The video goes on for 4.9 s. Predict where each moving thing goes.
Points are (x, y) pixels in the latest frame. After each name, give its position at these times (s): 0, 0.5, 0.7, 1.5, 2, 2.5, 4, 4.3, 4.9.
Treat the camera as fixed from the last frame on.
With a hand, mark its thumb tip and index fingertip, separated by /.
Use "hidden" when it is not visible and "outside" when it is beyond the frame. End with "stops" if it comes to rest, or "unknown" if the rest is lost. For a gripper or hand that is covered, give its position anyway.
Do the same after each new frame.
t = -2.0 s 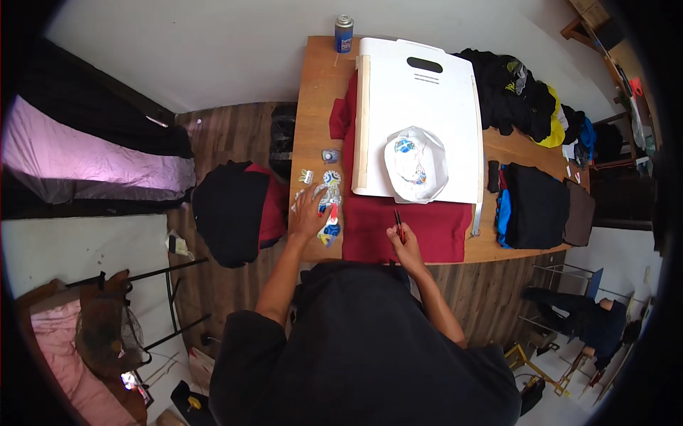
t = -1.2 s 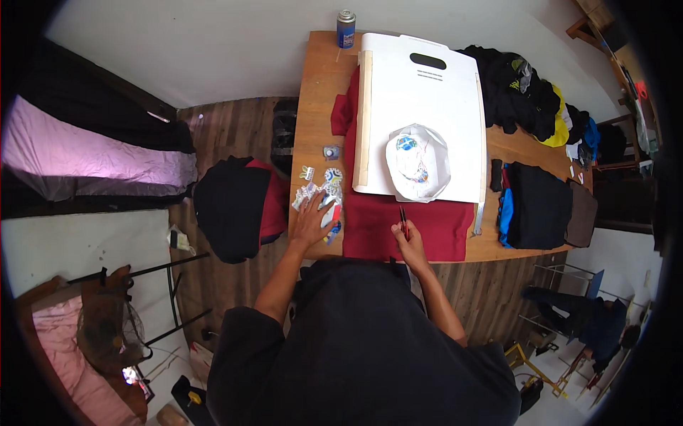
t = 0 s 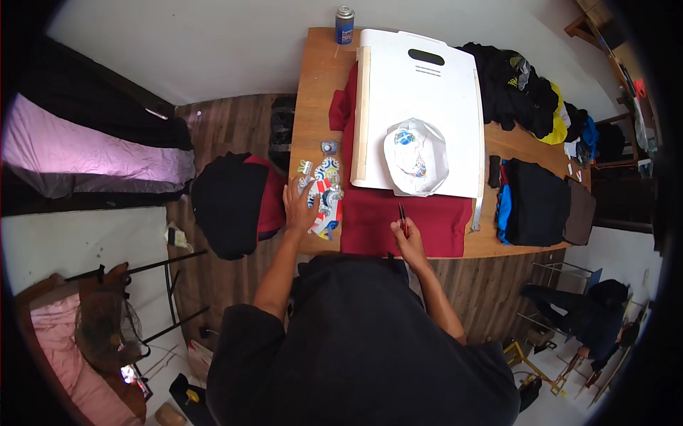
red and black thread snips: (403, 220) (402, 220) (401, 221) (399, 222) (400, 223) (400, 218) (397, 176) stops
red and white flag sticker: (316, 197) (318, 190) (317, 189) (321, 188) (318, 189) (322, 165) (376, 162) stops
left hand: (314, 193)/(309, 180) (315, 189)/(312, 179) (314, 186)/(311, 177) (319, 187)/(318, 179) (312, 185)/(314, 178) (312, 162)/(307, 156) (371, 159)/(373, 159) stops
right hand: (389, 221)/(392, 225) (388, 222)/(391, 226) (386, 221)/(390, 226) (385, 224)/(389, 229) (385, 224)/(389, 229) (384, 218)/(387, 223) (398, 181)/(384, 187) (400, 179)/(384, 186) (397, 176)/(382, 183)

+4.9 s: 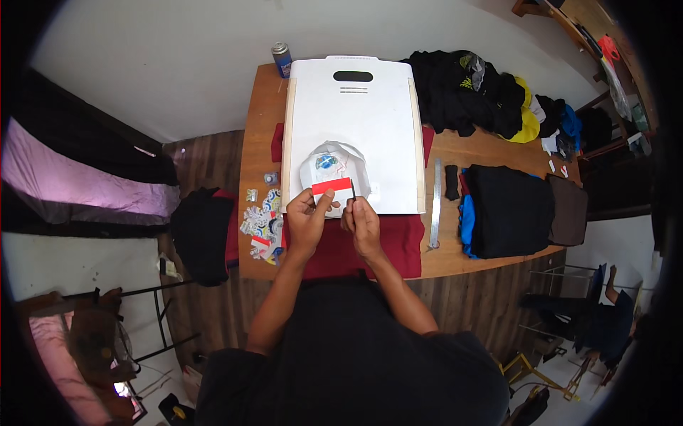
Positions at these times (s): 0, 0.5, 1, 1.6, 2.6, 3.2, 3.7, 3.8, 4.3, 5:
left hand: (327, 189)/(329, 188) (326, 189)/(328, 189) (326, 190)/(328, 189) (324, 188)/(327, 188) (324, 195)/(324, 196) (321, 186)/(324, 186) (325, 188)/(327, 193) (326, 190)/(328, 195) (330, 193)/(330, 198) (335, 198)/(330, 205)
right hand: (354, 200)/(341, 209) (356, 197)/(342, 210) (355, 198)/(342, 209) (357, 198)/(343, 210) (341, 192)/(340, 198) (350, 208)/(337, 218) (352, 206)/(340, 217) (351, 206)/(339, 216) (353, 204)/(337, 211) (355, 200)/(339, 207)

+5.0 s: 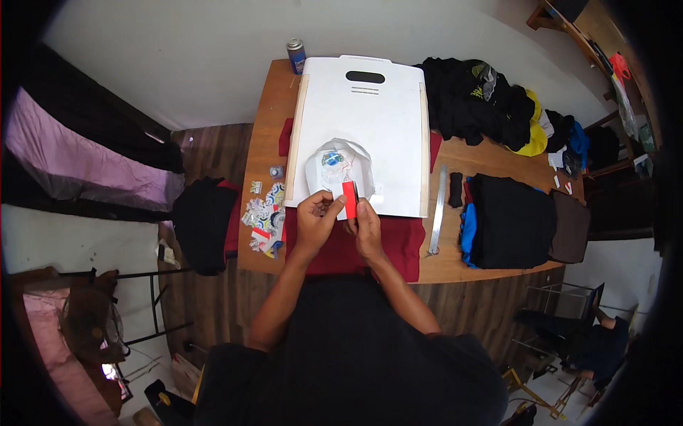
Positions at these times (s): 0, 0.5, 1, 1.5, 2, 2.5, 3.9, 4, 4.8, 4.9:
red and white flag sticker: (345, 200) (340, 195) (337, 192) (335, 191) (335, 192) (338, 192) (345, 202) (345, 202) (331, 196) (329, 196)
left hand: (338, 197)/(333, 204) (332, 190)/(331, 197) (330, 187)/(330, 193) (328, 185)/(328, 191) (328, 186)/(328, 192) (330, 187)/(330, 193) (338, 196)/(333, 205) (339, 197)/(333, 205) (328, 194)/(328, 193) (326, 191)/(326, 190)

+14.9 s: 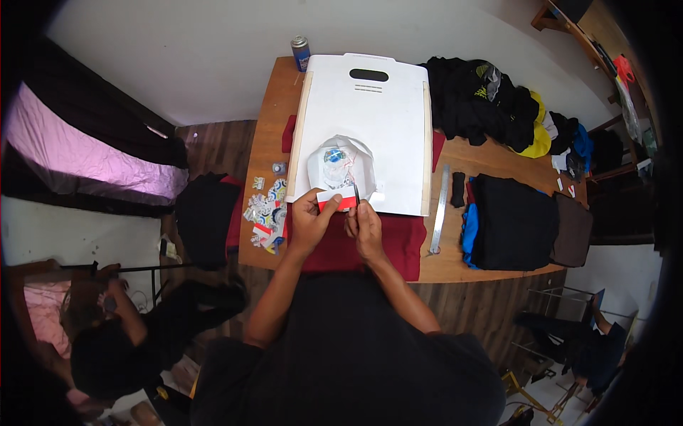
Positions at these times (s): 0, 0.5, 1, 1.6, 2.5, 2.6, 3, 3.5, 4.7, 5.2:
red and black thread snips: (357, 198) (356, 199) (357, 198) (371, 194) (350, 203) (353, 206) (356, 217) (366, 211) (364, 204) (365, 205)
red and white flag sticker: (336, 198) (336, 196) (337, 198) (341, 208) (326, 199) (325, 200) (329, 201) (330, 196) (348, 181) (348, 183)
left hand: (332, 194)/(333, 195) (332, 191)/(333, 193) (333, 194)/(334, 196) (336, 202)/(337, 199) (323, 198)/(324, 199) (322, 198)/(322, 200) (326, 198)/(325, 203) (329, 193)/(329, 197) (345, 180)/(344, 184) (346, 181)/(344, 185)
right hand: (360, 201)/(347, 213) (358, 204)/(345, 215) (360, 202)/(346, 213) (355, 195)/(354, 200) (351, 210)/(336, 212) (354, 213)/(337, 212) (358, 220)/(342, 218) (368, 215)/(352, 218) (366, 209)/(352, 218) (366, 210)/(352, 219)

